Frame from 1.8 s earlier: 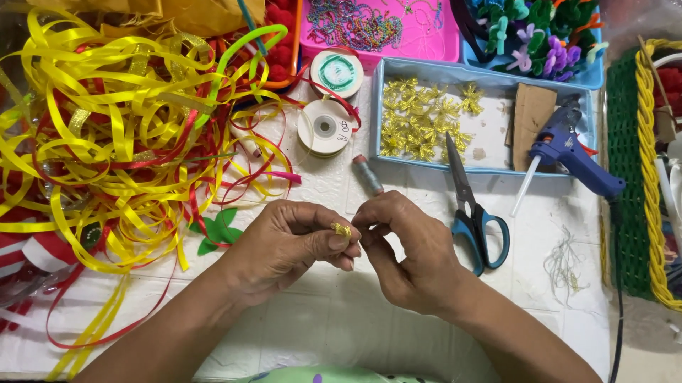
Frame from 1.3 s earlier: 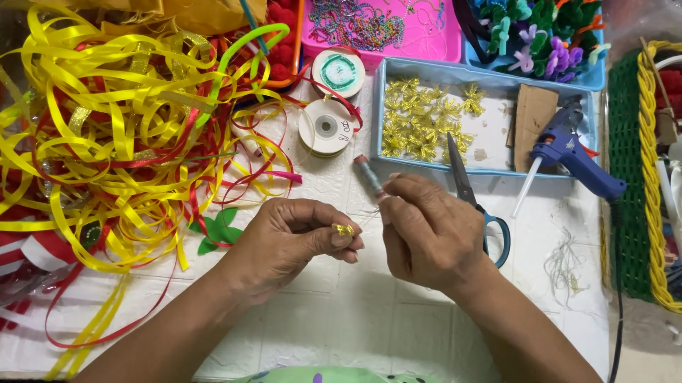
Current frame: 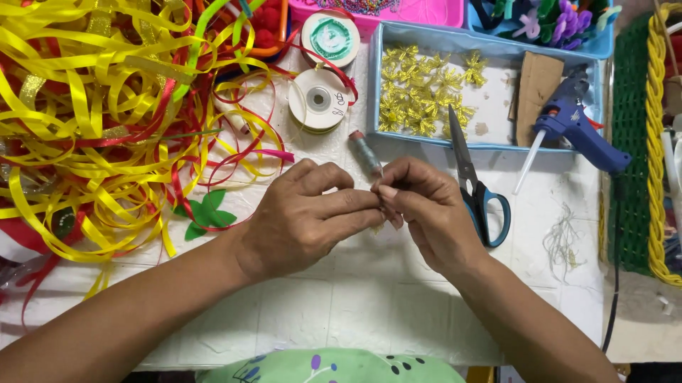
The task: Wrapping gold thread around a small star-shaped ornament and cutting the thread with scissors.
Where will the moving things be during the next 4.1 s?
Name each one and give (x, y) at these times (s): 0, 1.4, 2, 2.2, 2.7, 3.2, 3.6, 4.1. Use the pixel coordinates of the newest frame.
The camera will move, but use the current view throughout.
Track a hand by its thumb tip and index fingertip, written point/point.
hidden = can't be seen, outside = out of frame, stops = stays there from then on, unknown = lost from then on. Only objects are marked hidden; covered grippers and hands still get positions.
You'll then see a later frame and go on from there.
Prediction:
small gold ribbon bow ornament: (377, 227) (352, 214) (352, 218) (350, 211) (347, 194) (350, 215) (348, 201) hidden
thin strand of thread: hidden (359, 185) (352, 195) (350, 198) (358, 192) (354, 188) stops
left hand: (366, 208)/(384, 210) (342, 228)/(343, 220) (348, 212)/(345, 209) (338, 209)/(335, 205) (342, 203)/(337, 200) (345, 201)/(342, 199) (342, 197)/(338, 198) (347, 194)/(341, 195)
right hand: (384, 191)/(382, 191) (364, 209)/(361, 212) (361, 209)/(358, 212) (361, 209)/(358, 214) (357, 205)/(350, 207) (357, 206)/(353, 206) (364, 202)/(360, 205) (372, 202)/(366, 204)

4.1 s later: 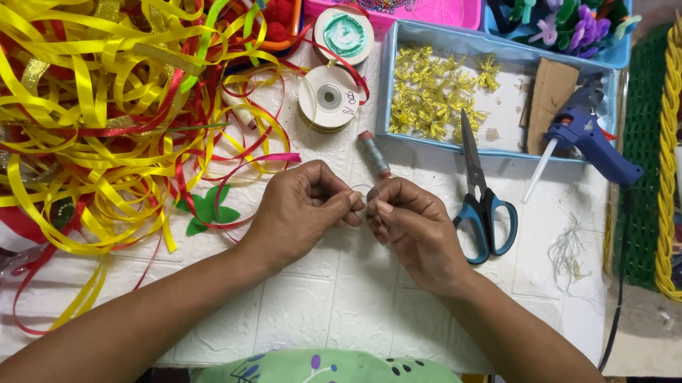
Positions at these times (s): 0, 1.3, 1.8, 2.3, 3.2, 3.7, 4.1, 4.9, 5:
left hand: (355, 196)/(350, 197) (337, 146)/(334, 155) (370, 209)/(370, 205) (361, 200)/(366, 195) (359, 188)/(361, 181) (360, 202)/(369, 192) (364, 198)/(365, 195) (358, 174)/(360, 179) (351, 168)/(355, 173)
right hand: (381, 206)/(375, 207) (412, 198)/(413, 198) (375, 197)/(372, 197) (367, 173)/(366, 175) (381, 179)/(370, 184) (389, 187)/(379, 187) (384, 186)/(373, 185) (385, 186)/(378, 192) (392, 183)/(385, 190)

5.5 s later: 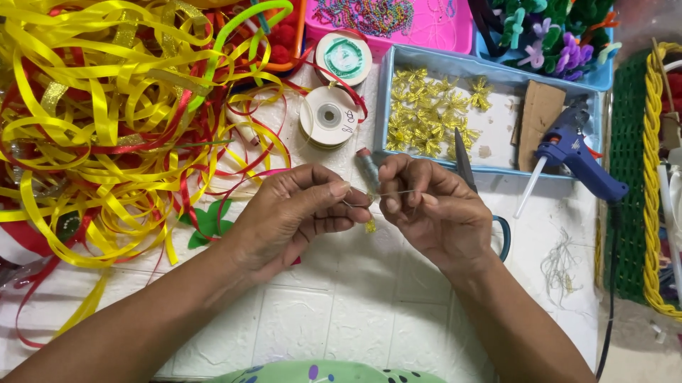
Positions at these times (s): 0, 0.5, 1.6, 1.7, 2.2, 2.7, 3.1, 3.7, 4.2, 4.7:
small gold ribbon bow ornament: (370, 226) (365, 196) (365, 196) (365, 196) (358, 192) (373, 196) (371, 199) (370, 202) (358, 216) (361, 214)
thin strand of thread: (378, 196) (374, 195) (355, 201) (355, 201) (341, 205) (351, 178) (353, 185) (356, 198) (357, 201) (348, 196)
left hand: (345, 187)/(343, 196) (331, 191)/(322, 198) (327, 173)/(318, 183) (325, 175)/(318, 185) (328, 177)/(325, 186) (333, 176)/(326, 157) (361, 207)/(363, 203) (344, 181)/(357, 207) (355, 192)/(358, 198) (360, 203)/(359, 205)
right hand: (423, 203)/(416, 201) (415, 191)/(410, 194) (404, 195)/(403, 201) (405, 196)/(404, 202) (386, 206)/(373, 166) (383, 192)/(386, 199) (379, 196)/(382, 206) (380, 197)/(376, 201) (371, 211)/(365, 213) (366, 212)/(361, 214)

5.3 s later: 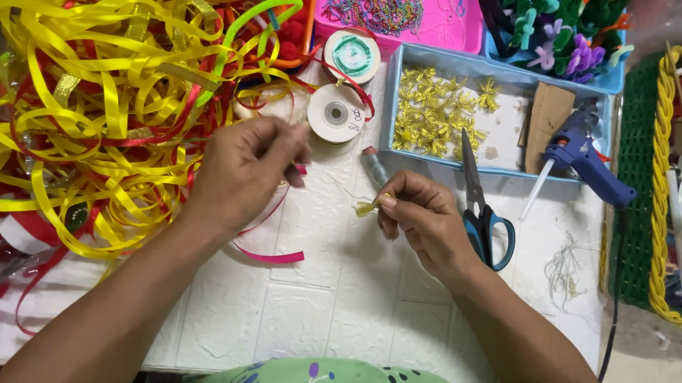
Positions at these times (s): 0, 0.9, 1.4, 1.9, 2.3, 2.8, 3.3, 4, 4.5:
small gold ribbon bow ornament: (372, 204) (354, 168) (385, 235) (374, 206) (365, 199) (381, 247) (357, 204) (359, 183) (362, 184)
thin strand of thread: (344, 189) hidden hidden (379, 218) (363, 215) (381, 232) (377, 213) (373, 196) hidden
left hand: (304, 129)/(310, 150) (347, 175)/(350, 176) (375, 240)/(372, 246) (363, 221)/(376, 217) (355, 208)/(351, 214) (370, 246)/(369, 245) (351, 207)/(347, 213) (350, 194)/(364, 200) (352, 199)/(357, 193)
right hand: (385, 200)/(379, 207) (390, 195)/(372, 184) (409, 205)/(381, 182) (375, 212)/(368, 208) (370, 224)/(363, 224) (386, 217)/(393, 226) (373, 247)/(378, 259) (385, 207)/(376, 216) (352, 229)/(345, 208)

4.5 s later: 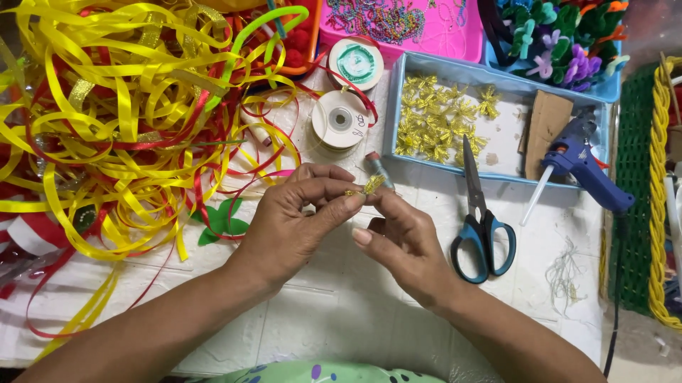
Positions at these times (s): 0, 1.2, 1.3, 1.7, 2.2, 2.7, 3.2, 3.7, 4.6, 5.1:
small gold ribbon bow ornament: (367, 187) (379, 231) (378, 231) (375, 227) (374, 223) (373, 218) (373, 224) (373, 221) (362, 205) (378, 221)
thin strand of thread: hidden (391, 244) (391, 245) (362, 195) (367, 211) (372, 228) (365, 205) (384, 214) hidden hidden
left hand: (357, 202)/(362, 196) (372, 235)/(374, 242) (374, 237)/(379, 241) (361, 238)/(374, 225) (373, 218)/(377, 226) (362, 203)/(368, 200) (365, 210)/(368, 210) (365, 207)/(365, 207) (357, 196)/(358, 193) (365, 203)/(370, 201)
right hand: (357, 231)/(349, 211) (381, 216)/(383, 225) (376, 215)/(383, 226) (369, 201)/(364, 203) (359, 195)/(356, 197) (388, 237)/(381, 259) (375, 195)/(371, 216) (374, 243)/(367, 248) (351, 227)/(363, 235) (376, 226)/(383, 246)

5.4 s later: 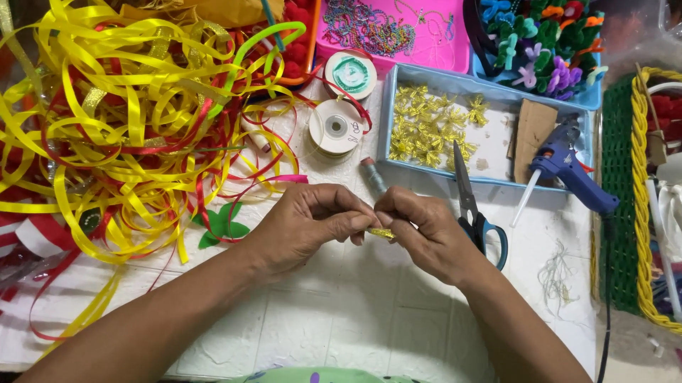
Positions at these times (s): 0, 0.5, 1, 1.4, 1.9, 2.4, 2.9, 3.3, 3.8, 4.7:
small gold ribbon bow ornament: (380, 232) (371, 239) (367, 253) (365, 251) (371, 235) (374, 229) (377, 223) (367, 216) (367, 229) (361, 235)
thin strand of thread: hidden (372, 220) (369, 230) (368, 222) (367, 213) (371, 211) (375, 209) (362, 201) (369, 202) (368, 209)
left hand: (371, 220)/(374, 214) (364, 225)/(362, 198) (365, 238)/(370, 162) (365, 233)/(378, 197) (365, 228)/(370, 183) (369, 230)/(372, 198) (364, 215)/(368, 194) (353, 208)/(355, 185) (358, 218)/(358, 204) (359, 216)/(363, 213)
right hand: (382, 211)/(381, 226) (387, 217)/(382, 231) (389, 231)/(389, 241) (388, 223)/(390, 233) (385, 225)/(385, 236) (382, 223)/(385, 228) (390, 210)/(380, 214) (382, 207)/(378, 219) (382, 200)/(383, 208) (385, 206)/(374, 192)

